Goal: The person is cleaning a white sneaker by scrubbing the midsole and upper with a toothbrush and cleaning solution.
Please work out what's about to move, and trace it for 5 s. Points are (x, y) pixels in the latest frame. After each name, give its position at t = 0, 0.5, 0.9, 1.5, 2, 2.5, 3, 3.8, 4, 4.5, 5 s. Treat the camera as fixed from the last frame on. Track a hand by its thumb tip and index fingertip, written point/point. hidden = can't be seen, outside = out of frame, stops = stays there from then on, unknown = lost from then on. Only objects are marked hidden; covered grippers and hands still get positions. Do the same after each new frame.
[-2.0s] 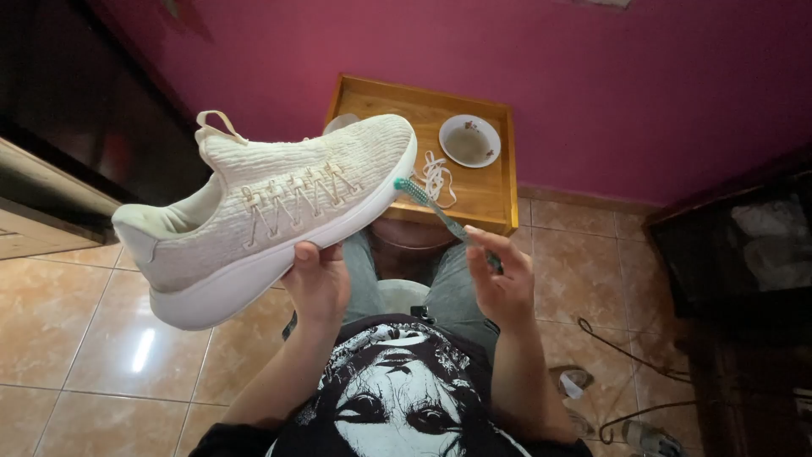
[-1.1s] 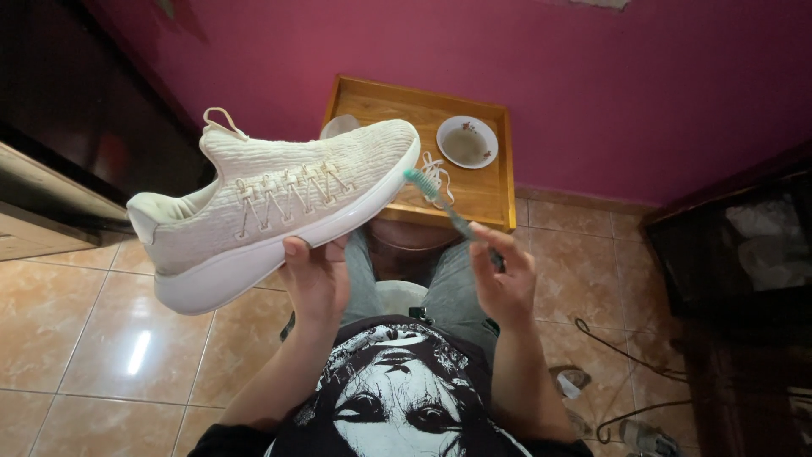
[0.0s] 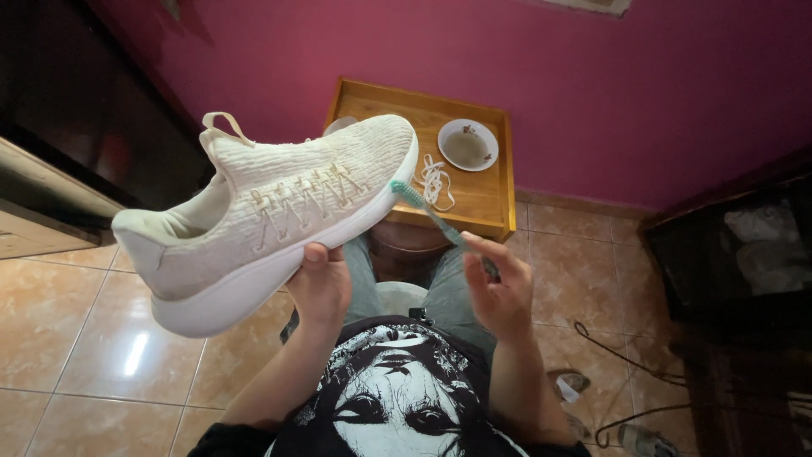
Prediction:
teal toothbrush: (443, 225) (414, 258) (438, 239) (440, 241) (424, 255) (470, 217) (442, 245) (452, 226) (417, 261) (435, 245) (444, 240)
left hand: (307, 248)/(274, 215) (324, 247)/(278, 212) (334, 250)/(287, 217) (346, 251)/(289, 222) (327, 249)/(282, 209) (330, 255)/(281, 211) (299, 257)/(278, 212) (277, 254)/(282, 207) stops
right hand: (469, 260)/(462, 243) (452, 283)/(444, 268) (474, 276)/(464, 259) (474, 276)/(464, 259) (461, 280)/(456, 261) (491, 255)/(487, 237) (469, 271)/(466, 256) (476, 261)/(472, 240) (451, 279)/(447, 260) (460, 268)/(458, 252) (465, 264)/(464, 248)

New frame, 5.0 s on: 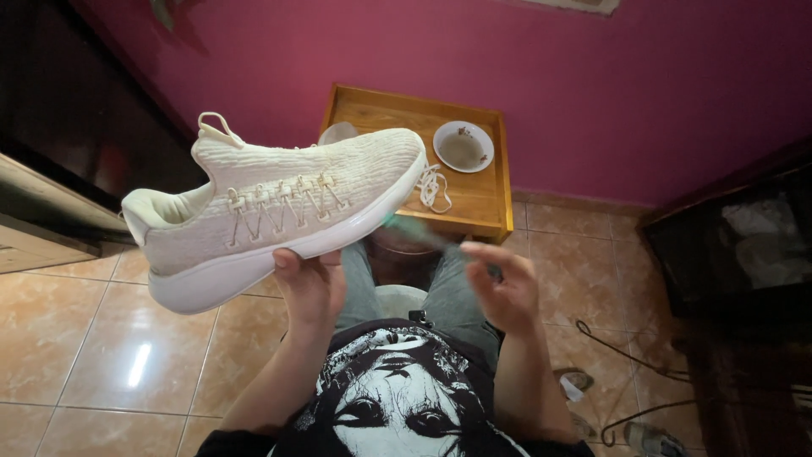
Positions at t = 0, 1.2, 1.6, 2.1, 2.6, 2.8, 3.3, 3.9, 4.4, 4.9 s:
teal toothbrush: (439, 242) (450, 220) (437, 230) (402, 254) (427, 228) (415, 242) (435, 223) (417, 248) (431, 229) (396, 240)
left hand: (276, 257)/(284, 211) (317, 230)/(279, 203) (323, 225)/(287, 199) (314, 226)/(277, 203) (294, 230)/(266, 202) (289, 232)/(265, 202) (288, 234)/(270, 201) (288, 232)/(275, 196) (281, 236)/(274, 199) (280, 234)/(265, 194)
right hand: (461, 266)/(459, 250) (468, 242)/(460, 225) (464, 256)/(457, 241) (435, 267)/(424, 255) (449, 252)/(444, 235) (435, 259)/(430, 244) (452, 249)/(449, 231) (434, 264)/(432, 249) (450, 254)/(446, 238) (415, 262)/(409, 245)

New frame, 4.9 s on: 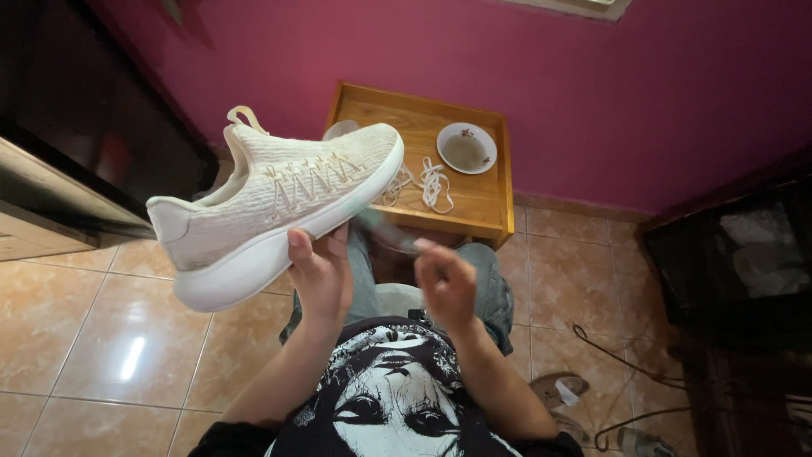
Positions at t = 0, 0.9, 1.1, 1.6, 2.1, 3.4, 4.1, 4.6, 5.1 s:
white knit sneaker: (274, 211) (276, 209) (274, 209) (282, 206) (281, 206) (277, 211) (279, 210) (289, 210) (315, 207)
teal toothbrush: (401, 239) (397, 242) (401, 237) (403, 235) (389, 248) (401, 238) (428, 223) (421, 246) (520, 212)
left hand: (288, 228)/(273, 188) (274, 229)/(280, 183) (267, 230)/(281, 180) (279, 226)/(286, 182) (285, 226)/(287, 188) (276, 227)/(278, 185) (279, 229)/(275, 183) (289, 236)/(286, 190) (286, 247)/(307, 194)
right hand: (419, 261)/(414, 244) (411, 263)/(411, 248) (410, 261)/(410, 246) (420, 260)/(418, 246) (406, 266)/(400, 252) (409, 261)/(408, 247) (439, 248)/(438, 231) (445, 265)/(438, 252) (493, 233)/(476, 247)

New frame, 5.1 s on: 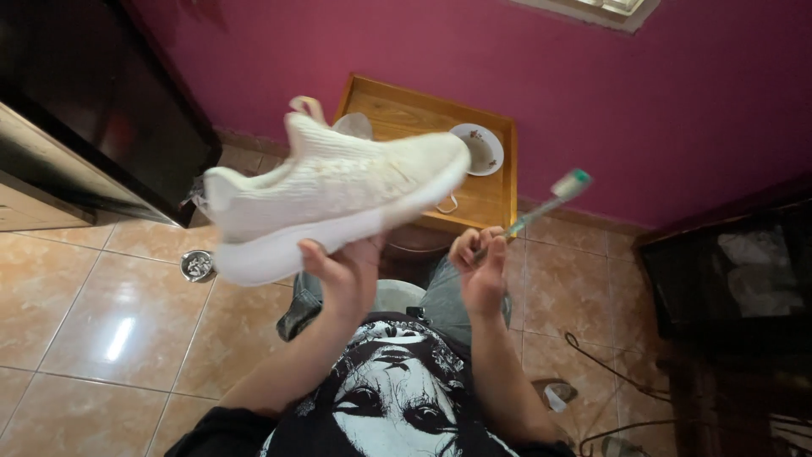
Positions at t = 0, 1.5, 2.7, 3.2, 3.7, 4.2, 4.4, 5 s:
white knit sneaker: (327, 197) (401, 198) (352, 157) (360, 156) (362, 159) (365, 159) (362, 159) (351, 157)
teal toothbrush: (530, 216) (553, 221) (424, 215) (413, 223) (409, 229) (405, 231) (422, 224) (404, 231)
left hand: (296, 235)/(319, 183) (318, 232)/(365, 189) (340, 199)/(297, 183) (328, 202)/(300, 183) (327, 208)/(301, 188) (331, 214)/(314, 188) (337, 217)/(315, 185) (324, 216)/(306, 183)
right hand: (502, 235)/(483, 248) (538, 236)/(507, 199) (435, 247)/(427, 232) (424, 248)/(421, 235) (417, 253)/(414, 245) (419, 259)/(417, 244) (431, 250)/(423, 236) (418, 256)/(412, 246)

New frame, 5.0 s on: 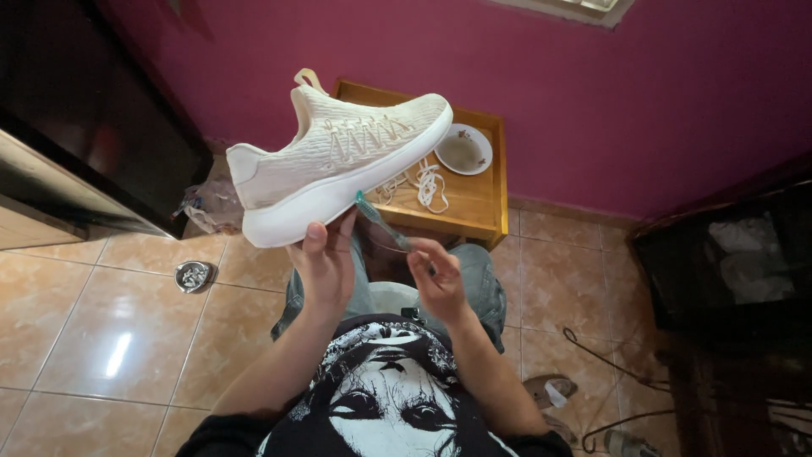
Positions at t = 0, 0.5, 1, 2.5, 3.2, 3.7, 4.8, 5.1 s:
teal toothbrush: (393, 232) (381, 242) (390, 232) (423, 217) (420, 215) (429, 217) (417, 223) (454, 208)
left hand: (311, 220)/(293, 188) (318, 220)/(301, 195) (318, 222)/(303, 190) (329, 225)/(300, 198) (341, 222)/(293, 188) (366, 241)/(312, 204) (319, 233)/(302, 189) (320, 238)/(298, 192)
right hand: (409, 257)/(402, 246) (402, 265)/(397, 256) (409, 255)/(397, 245) (430, 246)/(429, 231) (432, 244)/(422, 230) (448, 253)/(438, 241) (426, 252)/(419, 241) (469, 244)/(461, 226)

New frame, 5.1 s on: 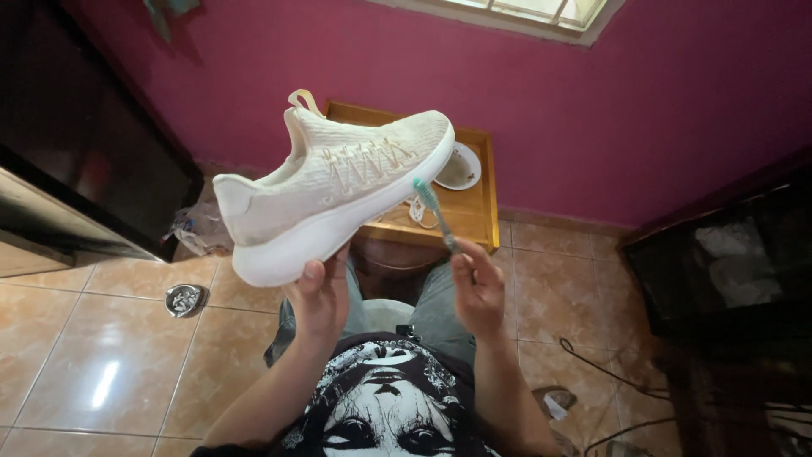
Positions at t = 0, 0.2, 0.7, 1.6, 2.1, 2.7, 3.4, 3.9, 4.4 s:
white knit sneaker: (330, 190) (331, 193) (334, 188) (335, 185) (326, 179) (334, 182) (345, 190) (355, 192) (345, 187)
teal toothbrush: (443, 225) (419, 242) (409, 249) (383, 261) (396, 250) (397, 253) (409, 247) (398, 268) (450, 232)
left hand: (310, 260)/(288, 214) (345, 273)/(296, 240) (339, 255)/(287, 215) (328, 247)/(298, 212) (303, 244)/(294, 212) (322, 255)/(301, 225) (355, 262)/(305, 224) (360, 265)/(315, 222) (328, 264)/(301, 219)
right hand: (459, 260)/(451, 243) (438, 277)/(431, 260) (430, 282)/(420, 268) (400, 289)/(393, 278) (408, 278)/(404, 261) (415, 279)/(403, 268) (434, 281)/(420, 268) (423, 293)/(414, 284) (466, 261)/(447, 247)

